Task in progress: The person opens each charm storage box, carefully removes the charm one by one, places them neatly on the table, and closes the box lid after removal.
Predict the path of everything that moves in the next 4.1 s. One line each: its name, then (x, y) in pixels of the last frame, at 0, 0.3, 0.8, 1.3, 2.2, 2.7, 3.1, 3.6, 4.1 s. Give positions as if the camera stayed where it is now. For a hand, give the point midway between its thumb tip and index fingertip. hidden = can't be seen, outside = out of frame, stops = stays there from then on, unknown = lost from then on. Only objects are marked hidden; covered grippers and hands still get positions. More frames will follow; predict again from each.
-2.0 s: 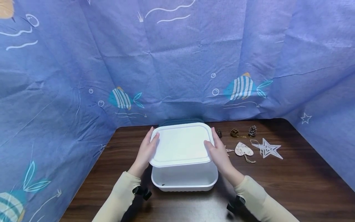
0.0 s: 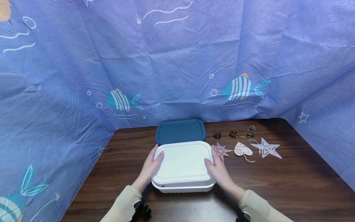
white plastic lid: (183, 162) (183, 165) (183, 166) (183, 167) (178, 166) stops
white plastic storage box: (184, 186) (184, 186) (184, 186) (184, 186) (177, 188) stops
right hand: (210, 153) (210, 155) (210, 157) (211, 158) (203, 152) (199, 151) (199, 151) (197, 148) (190, 158)

